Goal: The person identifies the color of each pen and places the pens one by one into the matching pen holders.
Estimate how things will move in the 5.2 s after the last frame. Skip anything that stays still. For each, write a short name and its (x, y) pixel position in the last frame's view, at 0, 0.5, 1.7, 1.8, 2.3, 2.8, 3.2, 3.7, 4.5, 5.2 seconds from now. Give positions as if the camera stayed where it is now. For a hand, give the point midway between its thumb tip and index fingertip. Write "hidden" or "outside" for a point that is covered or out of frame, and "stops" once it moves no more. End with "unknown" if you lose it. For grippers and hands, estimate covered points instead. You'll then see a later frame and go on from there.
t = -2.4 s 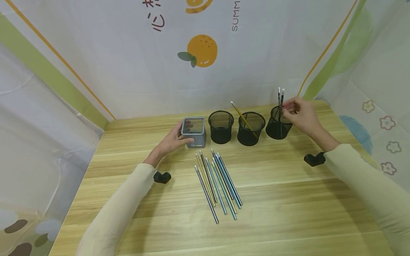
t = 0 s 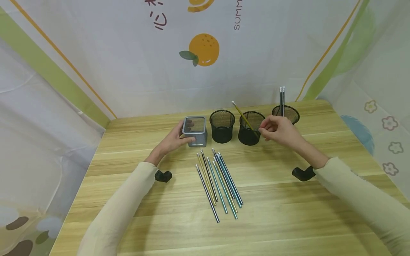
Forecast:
dark blue pencil: (231, 178) (231, 178) (231, 178) (231, 178) (236, 176) (243, 176) (249, 169) (244, 155) (235, 125) (234, 101)
right hand: (257, 131) (248, 143) (225, 168) (226, 168) (231, 168) (236, 168) (240, 161) (238, 148) (232, 119) (233, 97)

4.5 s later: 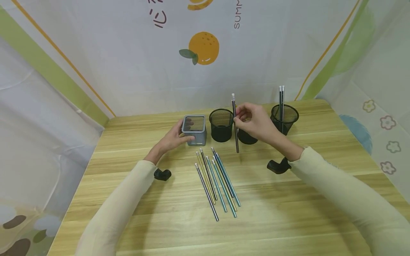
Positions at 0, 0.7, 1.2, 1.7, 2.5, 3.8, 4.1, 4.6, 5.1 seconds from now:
dark blue pencil: (235, 124) (234, 100) (234, 99) (225, 108) (211, 117) (215, 115) stops
right hand: (232, 118) (233, 96) (233, 94) (223, 103) (216, 117) (221, 129) (221, 138) (220, 155) (220, 164)

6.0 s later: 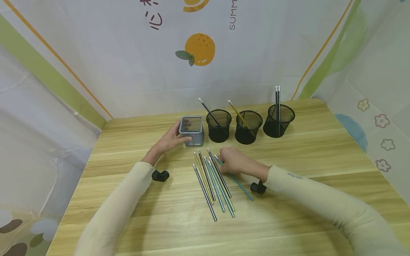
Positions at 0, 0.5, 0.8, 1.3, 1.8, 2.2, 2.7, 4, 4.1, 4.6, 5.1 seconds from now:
teal pencil: (234, 178) (237, 176) (236, 169) (228, 155) (221, 142) (217, 130) (213, 111) (194, 125) (193, 125) stops
right hand: (223, 165) (225, 164) (224, 155) (220, 141) (217, 132) (216, 121) (213, 105) (190, 119) (190, 120) (189, 124) (196, 130)

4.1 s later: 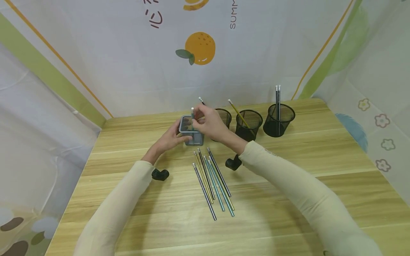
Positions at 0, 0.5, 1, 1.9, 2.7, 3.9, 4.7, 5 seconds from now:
dark blue pencil: (219, 172) (219, 172) (219, 172) (219, 172) (221, 171) (228, 168) (225, 145) (222, 132)
right hand: (190, 120) (189, 123) (196, 130) (216, 149) (213, 161) (217, 159) (214, 136) (214, 123)

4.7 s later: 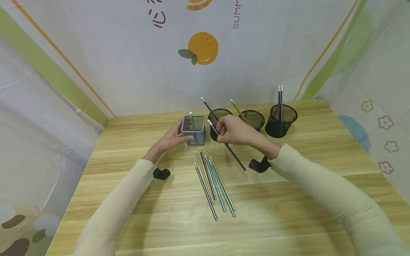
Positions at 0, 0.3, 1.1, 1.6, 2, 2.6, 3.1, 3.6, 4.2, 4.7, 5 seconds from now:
dark blue pencil: (227, 145) (224, 132) (221, 110) (222, 93) (220, 101) (211, 115) stops
right hand: (216, 136) (216, 123) (216, 102) (219, 86) (216, 93) (208, 115) (209, 116) (220, 116) (222, 142) (218, 158) (215, 164)

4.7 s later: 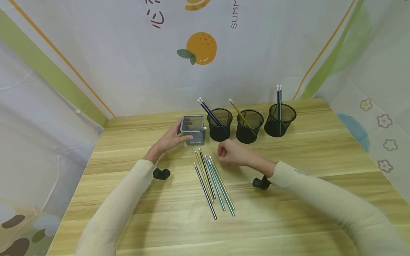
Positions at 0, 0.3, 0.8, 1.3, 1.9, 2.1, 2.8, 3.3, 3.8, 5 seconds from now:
yellow pencil: (222, 183) (222, 183) (227, 180) (228, 179) (231, 174) (233, 169) (240, 152) (245, 129) (255, 103) (251, 110)
right hand: (217, 158) (214, 163) (213, 165) (215, 166) (216, 161) (218, 156) (230, 136) (241, 114) (256, 89) (248, 98)

